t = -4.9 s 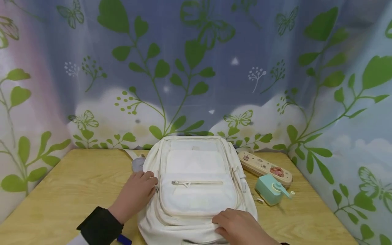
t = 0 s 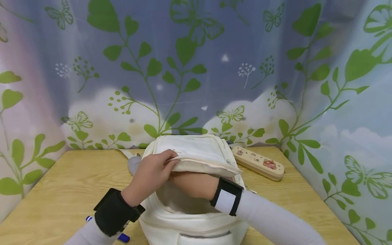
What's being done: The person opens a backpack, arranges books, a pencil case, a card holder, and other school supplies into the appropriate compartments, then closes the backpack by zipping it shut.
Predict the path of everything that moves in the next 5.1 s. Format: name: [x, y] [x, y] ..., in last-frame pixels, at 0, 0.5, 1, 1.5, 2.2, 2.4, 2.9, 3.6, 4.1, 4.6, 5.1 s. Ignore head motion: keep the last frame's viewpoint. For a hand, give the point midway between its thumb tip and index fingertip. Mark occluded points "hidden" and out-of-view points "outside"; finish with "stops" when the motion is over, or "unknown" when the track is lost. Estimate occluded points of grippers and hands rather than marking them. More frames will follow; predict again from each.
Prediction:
beige pencil case: [258, 163] [258, 163] [256, 162] [258, 162] [263, 210] [249, 219] [233, 198] hidden hidden hidden hidden
left hand: [180, 159] [180, 185] [180, 189] [183, 191] [180, 170] [180, 169] [183, 176] [186, 193] [181, 212] [155, 177] [150, 181]
right hand: [173, 170] [221, 173] [258, 159] [261, 160] [278, 195] [265, 206] [242, 194] [199, 193] [232, 199] [195, 173] [172, 176]

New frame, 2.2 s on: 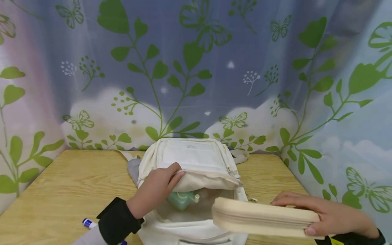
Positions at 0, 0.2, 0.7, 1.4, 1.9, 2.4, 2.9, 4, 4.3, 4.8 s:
beige pencil case: [267, 218] [253, 227] [235, 205] hidden hidden hidden hidden hidden hidden hidden
left hand: [183, 174] [183, 173] [186, 180] [188, 198] [183, 218] [157, 181] [151, 184] [184, 234] [204, 231] unknown
right hand: [282, 203] [269, 214] [244, 201] [200, 198] [235, 206] [198, 178] [173, 180] [172, 183] unknown

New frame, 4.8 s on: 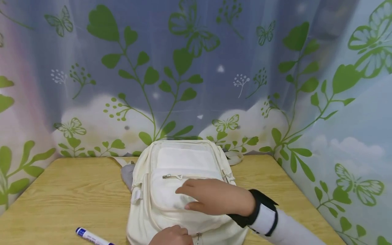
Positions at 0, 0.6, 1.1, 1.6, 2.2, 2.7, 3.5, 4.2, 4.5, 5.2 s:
right hand: [182, 199] [199, 242] [209, 241] [235, 224] [240, 189] [231, 173] [221, 174] [225, 177] [231, 186] [222, 218]

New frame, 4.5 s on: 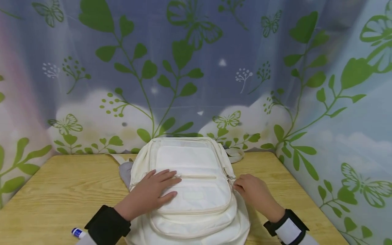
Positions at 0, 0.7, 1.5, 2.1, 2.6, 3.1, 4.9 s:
left hand: [181, 183] [179, 183] [181, 184] [191, 218] [186, 225] [179, 226] [119, 219]
right hand: [232, 185] [224, 220] [187, 222] [189, 220] [198, 208] [196, 206] [198, 205]

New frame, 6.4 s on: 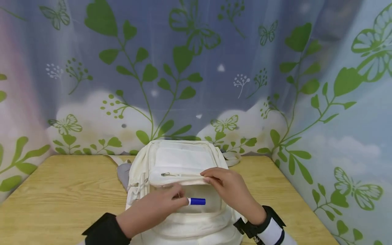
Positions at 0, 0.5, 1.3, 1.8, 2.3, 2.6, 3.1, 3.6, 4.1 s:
blue and white marker: [191, 201] [194, 187] hidden hidden hidden hidden hidden hidden hidden
left hand: [182, 200] [183, 189] [150, 182] [148, 198] [182, 218] [181, 224] [177, 208] [175, 209] unknown
right hand: [202, 175] [201, 178] [191, 205] [189, 206] [187, 209] [183, 220] [193, 223] [210, 220] unknown

